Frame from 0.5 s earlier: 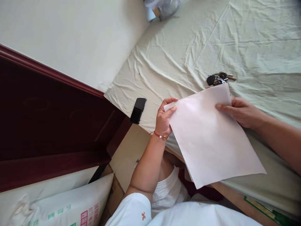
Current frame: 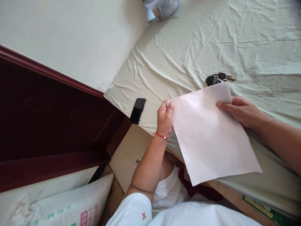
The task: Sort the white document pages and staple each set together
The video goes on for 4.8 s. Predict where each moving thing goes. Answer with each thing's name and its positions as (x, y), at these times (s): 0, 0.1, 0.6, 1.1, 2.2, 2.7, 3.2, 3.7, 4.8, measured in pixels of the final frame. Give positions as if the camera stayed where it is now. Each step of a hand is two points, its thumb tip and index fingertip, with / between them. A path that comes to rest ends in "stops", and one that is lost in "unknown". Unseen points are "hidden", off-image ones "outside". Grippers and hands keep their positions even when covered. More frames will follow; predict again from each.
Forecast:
stack of white document pages: (213, 134) (213, 134) (210, 132) (236, 145) (223, 168) (237, 164) (235, 149) (233, 145) (208, 133)
black stapler: hidden hidden hidden (195, 113) (178, 111) (175, 109) (175, 109) (175, 109) hidden
left hand: (176, 100)/(174, 105) (173, 99)/(174, 106) (170, 99)/(169, 111) (180, 103)/(176, 104) (180, 104)/(174, 115) (177, 104)/(172, 115) (178, 102)/(168, 100) (178, 104)/(171, 99) (175, 130)/(177, 125)
right hand: (214, 107)/(215, 109) (214, 107)/(215, 110) (215, 109)/(214, 114) (232, 119)/(238, 121) (215, 133)/(223, 134) (214, 117)/(219, 124) (217, 113)/(222, 121) (219, 112)/(221, 120) (213, 108)/(214, 115)

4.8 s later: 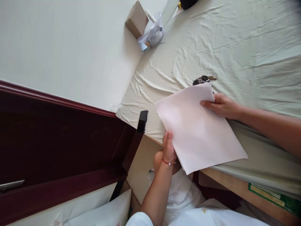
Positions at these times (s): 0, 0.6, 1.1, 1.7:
stack of white document pages: (200, 129) (197, 120) (199, 111) (196, 105)
left hand: (171, 131)/(175, 127) (175, 123)/(179, 124) (175, 128)/(176, 141) (171, 106)/(176, 105)
right hand: (197, 106)/(203, 111) (198, 113)/(198, 111) (201, 102)/(204, 102) (196, 97)/(197, 94)

